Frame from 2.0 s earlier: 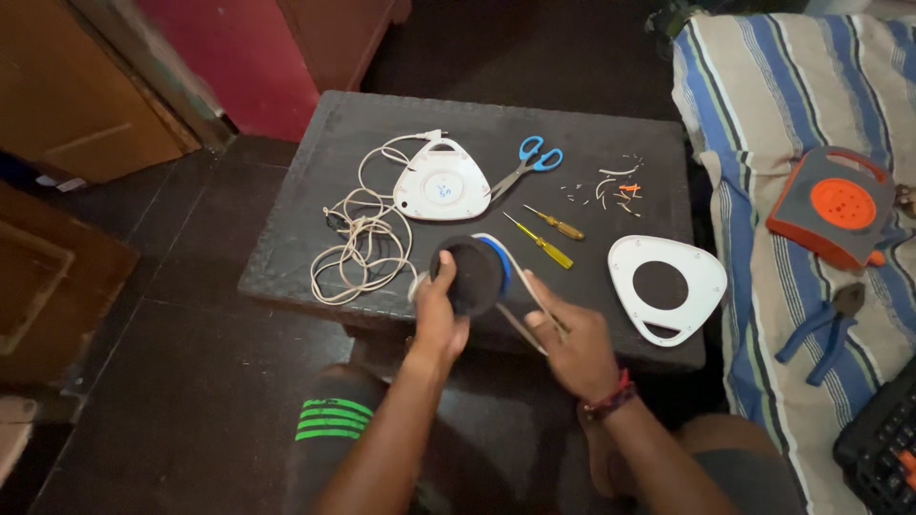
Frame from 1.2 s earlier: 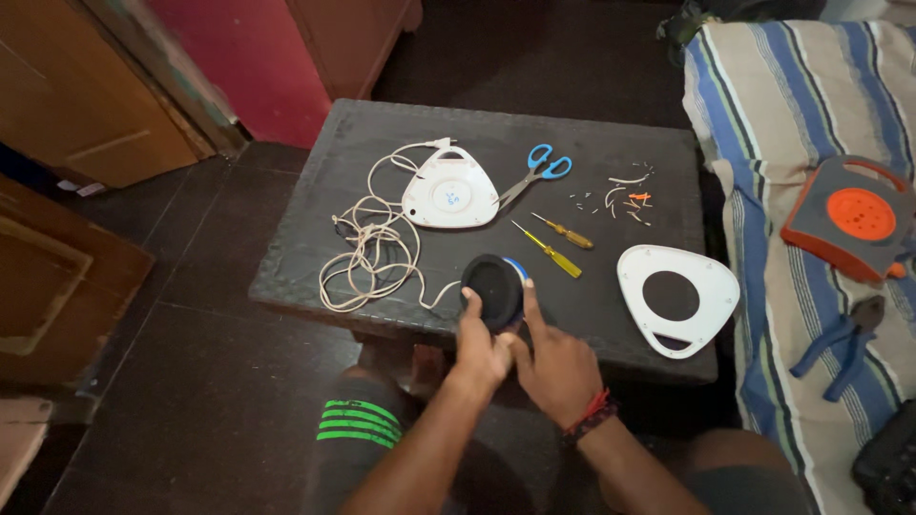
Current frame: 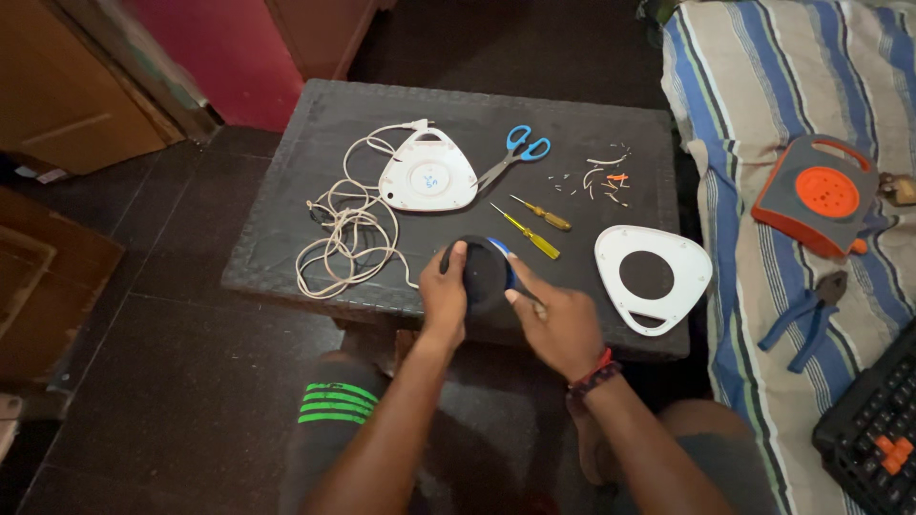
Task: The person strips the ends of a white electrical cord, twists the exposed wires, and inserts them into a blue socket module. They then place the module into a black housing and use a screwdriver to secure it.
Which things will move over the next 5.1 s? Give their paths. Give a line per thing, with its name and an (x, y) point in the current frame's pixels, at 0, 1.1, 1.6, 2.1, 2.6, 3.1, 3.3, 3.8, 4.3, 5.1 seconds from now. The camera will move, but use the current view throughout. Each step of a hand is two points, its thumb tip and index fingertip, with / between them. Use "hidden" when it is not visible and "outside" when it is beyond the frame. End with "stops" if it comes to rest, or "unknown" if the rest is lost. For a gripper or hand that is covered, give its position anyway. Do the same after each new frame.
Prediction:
round black and blue socket spool: (479, 275) (502, 294) (487, 277) (487, 278) (519, 293) (499, 279) (496, 297) (516, 295) (627, 252) (611, 279)
white electrical cord: (352, 233) (362, 232) (362, 237) (379, 243) (385, 240) (392, 241) (397, 240) (402, 248) (428, 250) (363, 213)
left hand: (460, 244)/(470, 246) (514, 293)/(512, 262) (473, 253)/(481, 249) (448, 262)/(485, 259) (496, 278)/(506, 270) (464, 265)/(489, 255) (479, 273)/(501, 275) (485, 269)/(514, 275) (461, 268)/(489, 286) (331, 185)/(339, 198)
right hand: (510, 295)/(514, 254) (511, 310)/(509, 267) (513, 299)/(510, 268) (492, 313)/(526, 253) (540, 305)/(531, 252) (525, 303)/(531, 254) (529, 306)/(516, 265) (534, 290)/(533, 257) (643, 257)/(627, 249) (631, 264)/(639, 245)

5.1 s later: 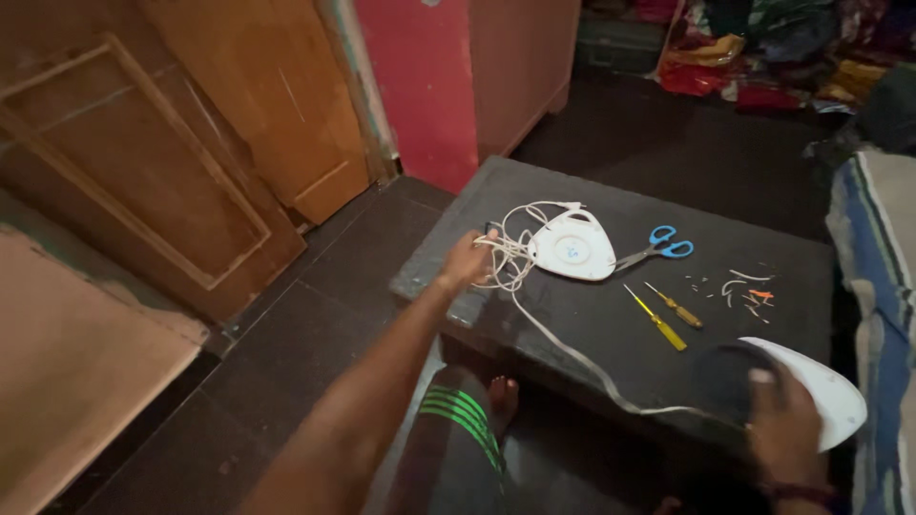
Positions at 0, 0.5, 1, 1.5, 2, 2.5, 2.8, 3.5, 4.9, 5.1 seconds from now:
round black and blue socket spool: (733, 381) (573, 325) (818, 356) (636, 319) (582, 380) (604, 381) (621, 383) (630, 391) (576, 370) (581, 377)
white electrical cord: (508, 259) (551, 242) (502, 204) (521, 253) (533, 257) (535, 267) (538, 269) (541, 270) (566, 290) (577, 289)
left hand: (493, 231)/(492, 243) (505, 203)/(541, 220) (406, 128)/(409, 158) (579, 232)/(583, 215) (575, 363)/(597, 350) (581, 345)/(600, 346) (587, 354)/(606, 351) (609, 368)/(630, 368) (573, 348)/(589, 347) (582, 360)/(599, 359)
right hand: (758, 371)/(769, 357) (584, 317)/(564, 308) (854, 384)/(863, 390) (666, 317)/(672, 295) (596, 387)/(593, 355) (667, 401)/(666, 369) (677, 409)/(658, 371) (647, 404)/(670, 350) (760, 399)/(764, 416) (695, 429)/(700, 391)

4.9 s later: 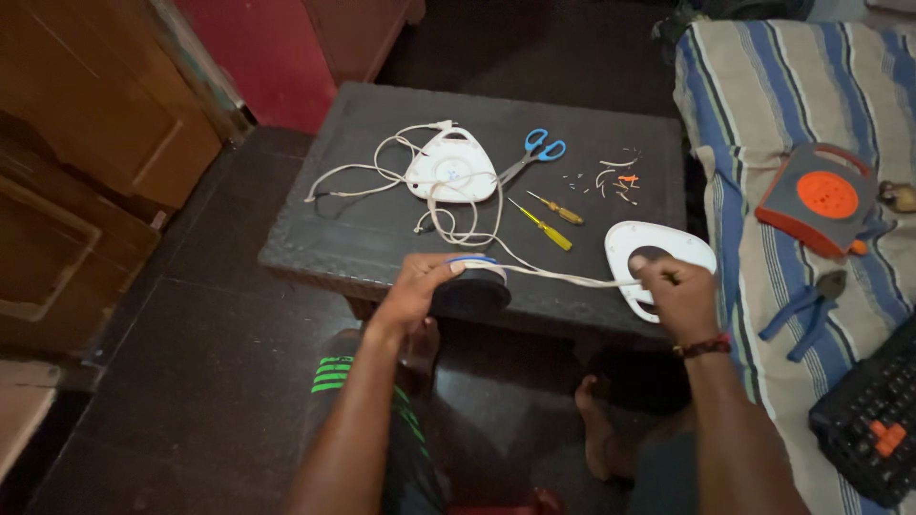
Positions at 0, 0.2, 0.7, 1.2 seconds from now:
round black and blue socket spool: (469, 286) (475, 291) (499, 289) (504, 278)
left hand: (460, 266)/(478, 259) (472, 275)/(489, 269) (484, 272)/(507, 266) (474, 257)/(508, 256)
right hand: (636, 265)/(641, 279) (585, 308)/(584, 273) (552, 296)/(530, 262) (531, 307)/(534, 260)

